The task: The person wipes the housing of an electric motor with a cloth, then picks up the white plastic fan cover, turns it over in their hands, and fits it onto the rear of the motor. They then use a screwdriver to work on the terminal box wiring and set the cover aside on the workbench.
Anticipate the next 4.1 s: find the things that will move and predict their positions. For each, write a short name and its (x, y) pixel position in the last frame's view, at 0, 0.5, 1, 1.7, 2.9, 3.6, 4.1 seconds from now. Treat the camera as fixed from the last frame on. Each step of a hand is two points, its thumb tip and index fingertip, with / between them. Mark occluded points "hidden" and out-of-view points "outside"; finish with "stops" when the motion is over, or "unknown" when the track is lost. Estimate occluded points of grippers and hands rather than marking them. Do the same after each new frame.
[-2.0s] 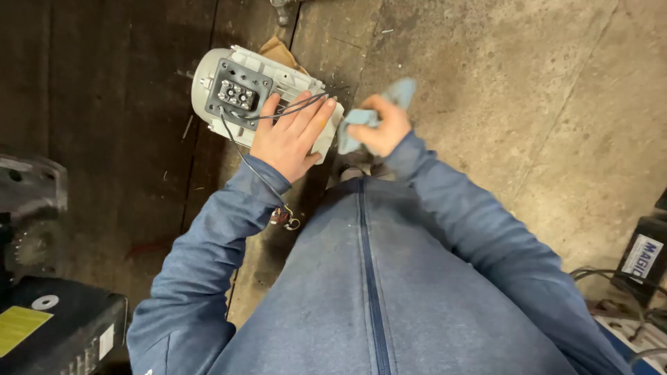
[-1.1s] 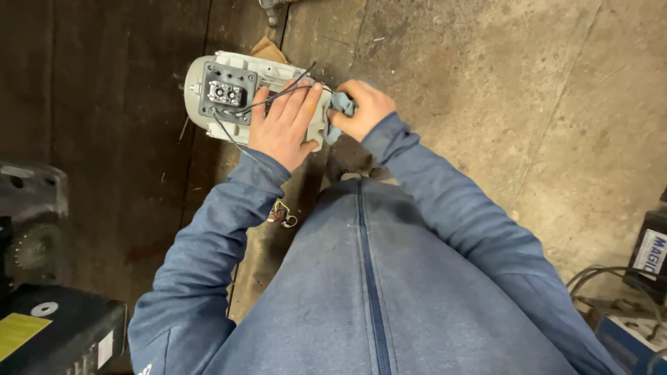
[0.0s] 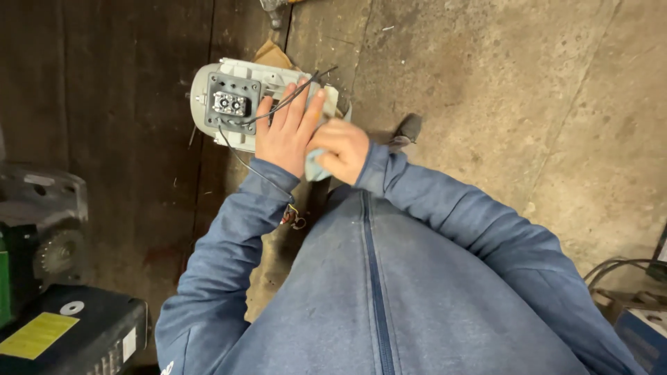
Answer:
light blue cloth rag: (318, 162) (329, 135) (348, 129) (344, 89) (342, 101) (370, 121) (333, 122)
left hand: (312, 129)/(317, 89) (310, 137)/(315, 87) (326, 167)/(324, 116) (321, 146)/(318, 83) (322, 138)/(310, 79) (321, 139)/(317, 83) (323, 145)/(318, 87)
right hand: (323, 153)/(316, 147) (325, 135)/(327, 124) (350, 108)/(357, 95) (349, 38)/(367, 54) (326, 81)/(348, 79) (361, 100)/(371, 103) (337, 117)/(341, 107)

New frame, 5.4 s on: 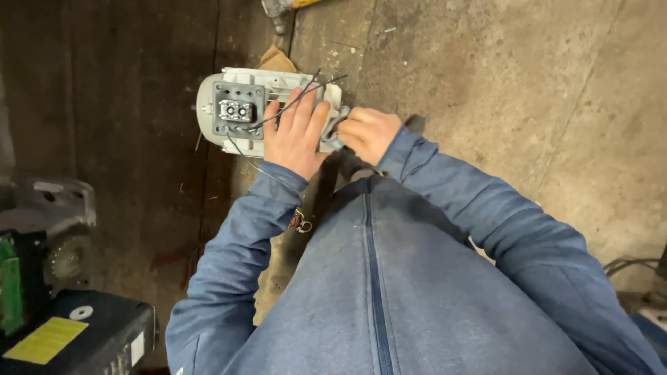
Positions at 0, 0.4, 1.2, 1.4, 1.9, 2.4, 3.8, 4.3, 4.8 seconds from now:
light blue cloth rag: (335, 130) (334, 136) (336, 100) (337, 109) (336, 104) (335, 91) (335, 129) (351, 125) (349, 92)
left hand: (325, 147)/(324, 103) (317, 139)/(325, 106) (327, 145)/(319, 94) (327, 143)/(320, 91) (327, 146)/(320, 92) (329, 146)/(319, 89) (330, 146)/(325, 93) (328, 149)/(324, 95) (332, 158)/(327, 100)
right hand: (338, 143)/(336, 138) (339, 148)/(338, 142) (338, 131)/(331, 105) (348, 131)/(339, 112) (344, 121)/(339, 105) (342, 120)/(336, 103) (348, 141)/(337, 135) (367, 122)/(360, 116) (353, 117)/(346, 106)

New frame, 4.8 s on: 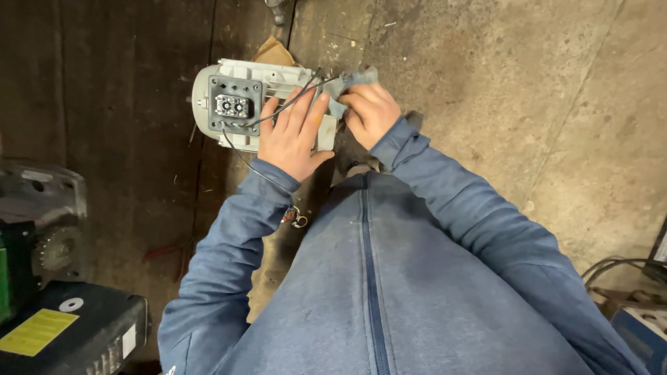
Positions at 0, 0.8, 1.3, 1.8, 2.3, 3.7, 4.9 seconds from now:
light blue cloth rag: (346, 87) (342, 105) (339, 106) (353, 117) (325, 80) (375, 106) (342, 76)
left hand: (327, 154)/(323, 96) (328, 148)/(319, 82) (330, 146)/(320, 82) (329, 150)/(322, 85) (325, 145)/(315, 85) (327, 152)/(322, 85) (330, 156)/(322, 86)
right hand: (349, 113)/(343, 101) (342, 146)/(325, 131) (346, 147)/(326, 125) (361, 130)/(361, 125) (339, 105)/(334, 80) (398, 97)/(388, 86) (342, 87)/(336, 80)

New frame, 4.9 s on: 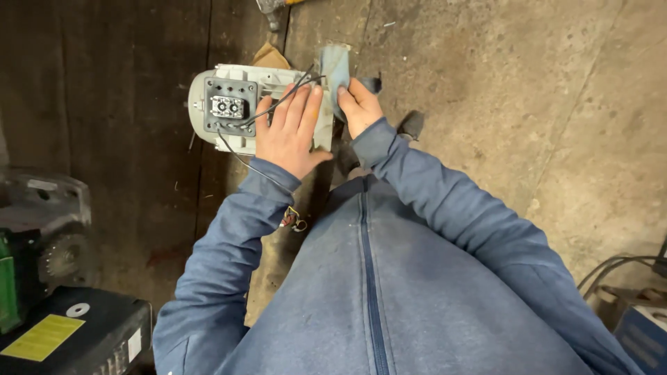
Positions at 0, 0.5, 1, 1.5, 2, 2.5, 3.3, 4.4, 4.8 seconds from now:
light blue cloth rag: (337, 77) (339, 96) (349, 109) (441, 137) (496, 168) (548, 188) (369, 118) (114, 314) (114, 314)
left hand: (326, 157)/(314, 88) (328, 159)/(309, 86) (329, 164)/(314, 90) (361, 173)/(363, 148) (436, 134)/(430, 122) (474, 155)/(469, 129) (412, 143)/(386, 120) (241, 215)/(211, 201) (251, 126)/(214, 86)
right hand: (337, 89)/(332, 82) (338, 115)/(336, 103) (339, 116)/(342, 115) (458, 102)/(442, 98) (463, 124)/(462, 117) (450, 98)/(434, 96) (439, 125)/(427, 100) (351, 133)/(341, 99) (375, 156)/(369, 161)

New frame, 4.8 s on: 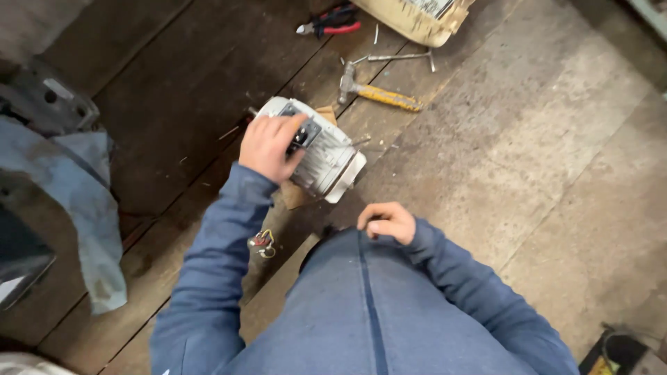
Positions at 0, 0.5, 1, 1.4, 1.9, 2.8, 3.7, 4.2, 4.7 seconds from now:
light grey electric motor with black wires: (308, 149) (301, 149) (298, 152) (298, 152) (298, 152) (301, 152) (296, 160) stops
white plastic fan cover: hidden hidden hidden hidden hidden outside outside (393, 232) (360, 218)
left hand: (305, 154)/(304, 116) (320, 145)/(315, 129) (330, 158)/(326, 151) (171, 96)/(187, 103) (208, 76)/(194, 52) (276, 121)/(268, 121) (269, 148)/(250, 143) (360, 256)/(348, 229) (332, 234)/(317, 225)
right hand: (373, 226)/(363, 228) (485, 322)/(496, 336) (453, 316)/(453, 322) (504, 316)/(453, 305) (471, 146)/(466, 148) outside outside (407, 191)/(405, 193) (376, 192)/(363, 181)

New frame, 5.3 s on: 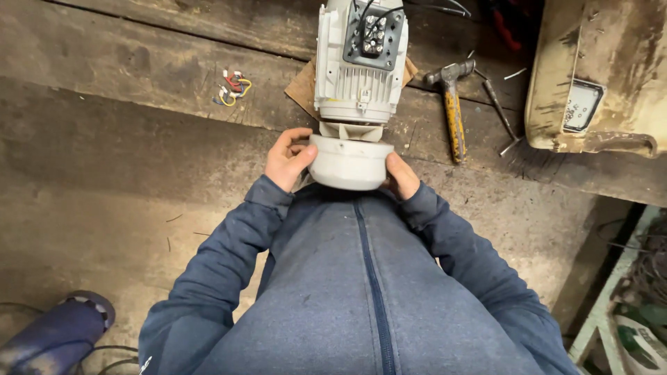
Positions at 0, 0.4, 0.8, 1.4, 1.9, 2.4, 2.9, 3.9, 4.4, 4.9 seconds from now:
white plastic fan cover: (350, 162) (337, 189) (300, 199) (315, 229) (399, 278) (449, 321) (404, 329) (335, 284) (288, 166) (292, 137)
left hand: (311, 148)/(309, 131) (307, 192)/(304, 200) (278, 192)/(275, 203) (286, 183)/(285, 215) (383, 263)/(394, 257) outside (384, 331)/(392, 332) (306, 259)/(329, 267) (306, 131)/(297, 121) (321, 73)/(323, 77)
right hand: (391, 155)/(374, 145) (368, 152)/(344, 151) (314, 185)/(321, 146) (370, 215)/(367, 205) (415, 326)/(433, 274) (448, 336)/(420, 318) outside/(450, 325) (413, 280)/(397, 258) (405, 116)/(405, 107) (399, 78)/(383, 64)

